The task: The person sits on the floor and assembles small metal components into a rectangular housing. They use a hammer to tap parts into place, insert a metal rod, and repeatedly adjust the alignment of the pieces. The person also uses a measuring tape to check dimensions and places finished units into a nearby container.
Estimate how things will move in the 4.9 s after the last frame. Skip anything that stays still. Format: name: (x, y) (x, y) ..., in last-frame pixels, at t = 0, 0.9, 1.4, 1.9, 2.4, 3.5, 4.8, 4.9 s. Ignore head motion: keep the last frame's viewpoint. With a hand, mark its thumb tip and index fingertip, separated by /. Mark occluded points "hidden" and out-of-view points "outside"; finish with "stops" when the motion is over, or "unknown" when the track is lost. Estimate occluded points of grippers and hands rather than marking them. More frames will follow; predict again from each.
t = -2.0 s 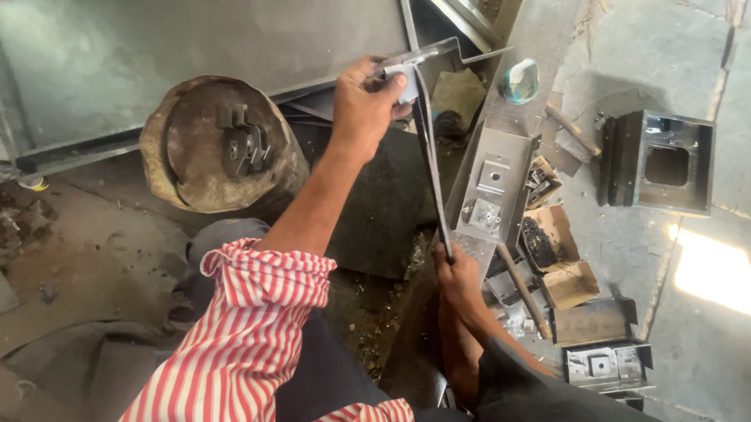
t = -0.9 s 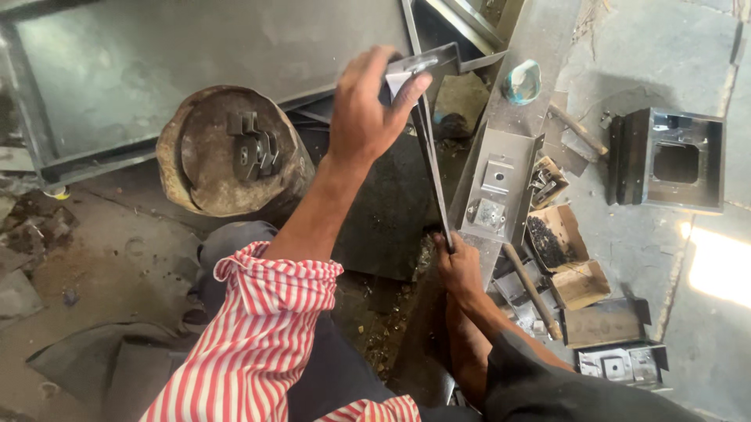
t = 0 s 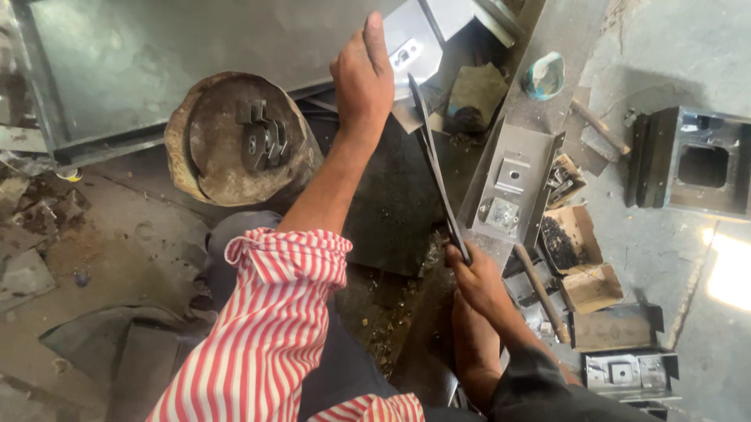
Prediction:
bent sheet-metal latch plate with slot: (407, 49) (399, 65) (415, 66) (411, 74) (410, 72) (412, 75) stops
long metal shears: (437, 170) (429, 173) (443, 171) (438, 172) (438, 172) (440, 175) (432, 190) (432, 193)
left hand: (374, 22)/(382, 36) (366, 36)/(367, 59) (381, 34)/(392, 65) (379, 41)/(382, 81) (381, 40)/(381, 74) (386, 65)/(402, 76) (397, 47)/(415, 57) (402, 52)/(413, 62)
right hand: (450, 248)/(453, 256) (445, 245)/(452, 253) (452, 252)/(453, 251) (452, 248)/(459, 256) (452, 245)/(456, 251) (450, 257)/(455, 267) (461, 271)/(453, 253) (460, 271)/(453, 253)

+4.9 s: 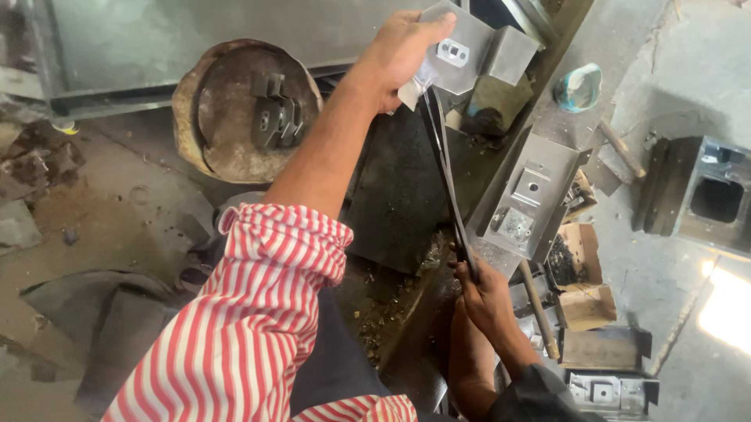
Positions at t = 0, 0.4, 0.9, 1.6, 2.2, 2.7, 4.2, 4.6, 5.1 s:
bent sheet-metal latch plate with slot: (453, 52) (449, 82) (443, 99) (446, 99) (468, 78) (507, 148) (498, 251) (499, 260) (500, 251)
long metal shears: (447, 182) (446, 175) (439, 184) (438, 186) (461, 182) (489, 211) hidden hidden hidden
wooden mallet: hidden hidden hidden hidden hidden hidden (482, 338) (482, 338) (688, 386)
left hand: (451, 20)/(460, 35) (446, 47)/(446, 54) (448, 66)/(446, 76) (454, 58)/(453, 73) (451, 38)/(449, 62) (504, 135)/(503, 130) (514, 260)/(488, 234) stops
right hand: (461, 267)/(456, 247) (459, 267)/(455, 250) (450, 265)/(453, 270) (448, 260)/(452, 270) (463, 271)/(460, 258) (465, 229)/(469, 225) (514, 326)/(514, 330) (478, 371)/(477, 370) (601, 392)/(571, 393)

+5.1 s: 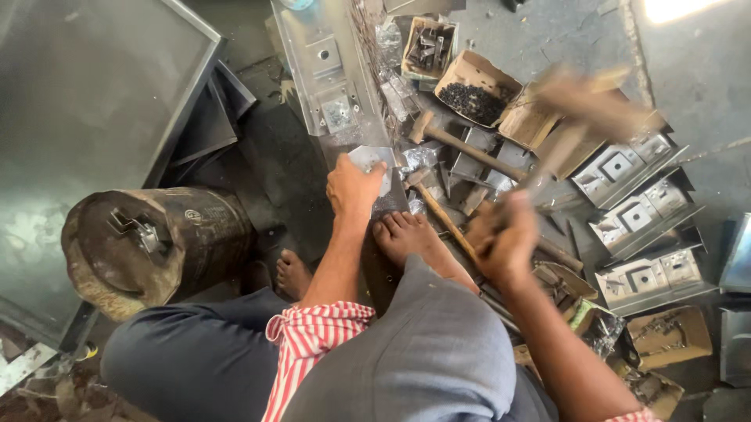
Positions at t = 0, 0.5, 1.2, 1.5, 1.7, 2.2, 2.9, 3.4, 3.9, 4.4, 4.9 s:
bent sheet-metal latch plate with slot: (373, 168) (375, 169) (375, 165) (390, 172) (385, 157) (390, 155) (395, 150) (377, 169) (371, 170) stops
wooden mallet: (571, 127) (436, 170) (465, 142) (460, 164) (478, 160) (455, 157) (452, 132) (379, 95) (338, 139) (340, 197) (378, 166)
left hand: (385, 164)/(354, 164) (384, 160)/(353, 161) (388, 163)/(361, 163) (386, 160)/(378, 163) (378, 152)/(371, 154) (374, 148)/(370, 149) (386, 152)/(383, 148) (350, 158)/(354, 152) (351, 149)/(357, 150) (340, 148)/(348, 144) (336, 152)/(349, 160)
right hand: (527, 194)/(509, 217) (457, 213)/(468, 226) (479, 213)/(481, 235) (473, 232)/(480, 230) (463, 234)/(469, 228) (383, 234)/(384, 231) (433, 189)/(437, 195) (372, 144)/(384, 144) (393, 206)/(402, 201) (404, 205)/(408, 188) (424, 203)/(423, 188)

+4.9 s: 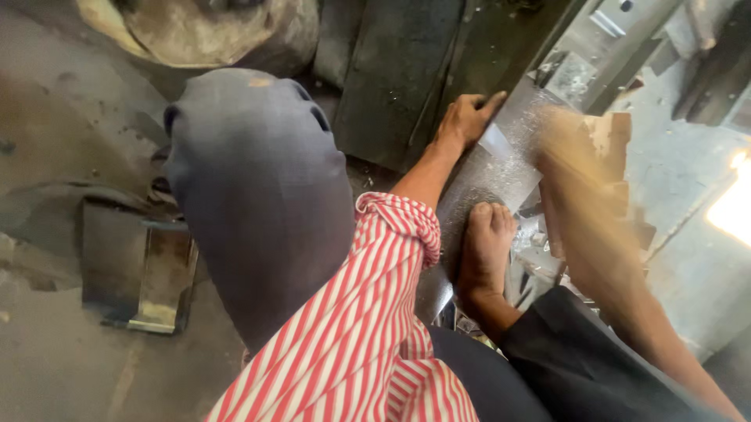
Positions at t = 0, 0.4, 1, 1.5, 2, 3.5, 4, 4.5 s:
bent sheet-metal latch plate with slot: (490, 141) (490, 139) (577, 143) (632, 98) (564, 137) stops
wooden mallet: (575, 176) (559, 227) hidden hidden hidden hidden hidden hidden
rectangular metal lock housing: (604, 35) (604, 35) (604, 35) (551, 126) (539, 148) stops
left hand: (500, 96)/(487, 108) (508, 85)/(492, 106) (607, 74)/(593, 71) (516, 155)/(525, 113) (507, 179)/(506, 141) (500, 190)/(506, 149) stops
right hand: (560, 240)/(565, 224) (487, 233)/(488, 225) (610, 202)/(598, 199) (670, 146)/(652, 142) (618, 161)/(605, 169) (528, 211)/(560, 175) stops

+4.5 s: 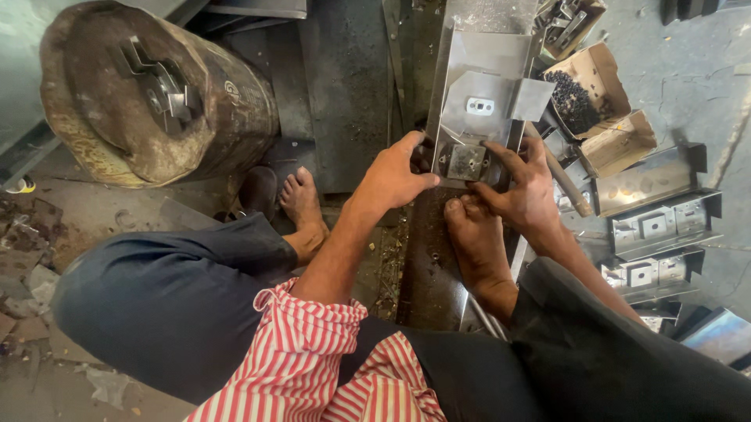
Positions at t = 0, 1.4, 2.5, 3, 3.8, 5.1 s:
bent sheet-metal latch plate with slot: (481, 107) (481, 107) (481, 107) (480, 108) outside (485, 108)
left hand: (436, 181)/(427, 140) (463, 162)/(426, 120) stops
right hand: (477, 188)/(489, 143) (477, 188)/(489, 144) (538, 119)/(538, 117) (534, 111)/(528, 113) (569, 15)/(579, 33) (537, 108)/(536, 130)

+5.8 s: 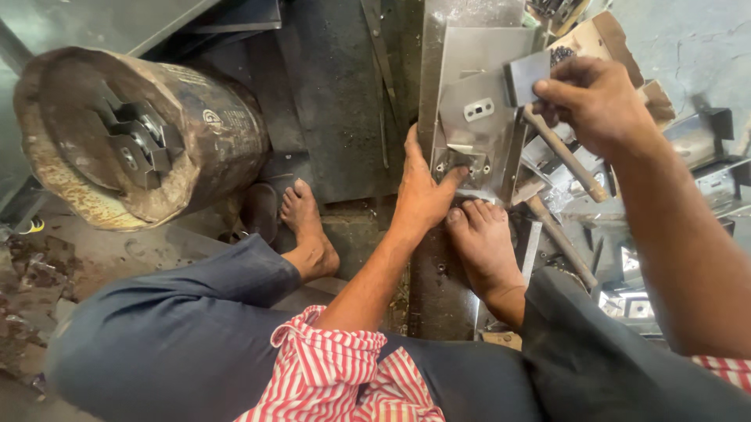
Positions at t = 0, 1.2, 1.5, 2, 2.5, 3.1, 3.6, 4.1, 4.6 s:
bent sheet-metal latch plate with slot: (480, 109) (408, 136) (408, 132) (404, 122) (410, 119) (412, 120) (407, 112) (411, 109) (423, 111)
wooden mallet: hidden hidden hidden (553, 215) (593, 114) (503, 132) (676, 163) (547, 126) (504, 141)
rectangular metal lock housing: (479, 117) outside stops
left hand: (464, 170)/(415, 121) (420, 150)/(407, 131) (417, 147)/(405, 131) (412, 134)/(403, 120) (417, 129)/(396, 120) (416, 128)/(392, 118) (417, 126)/(394, 119) (418, 125)/(394, 119) (432, 132)/(406, 106)
right hand: (542, 88)/(540, 88) (479, 222)/(477, 211) (467, 227)/(465, 214) (467, 225)/(465, 213) (576, 232)/(572, 211) (549, 215)/(557, 212) (548, 215)/(552, 225) (533, 207)/(542, 201) (521, 216)/(539, 209)

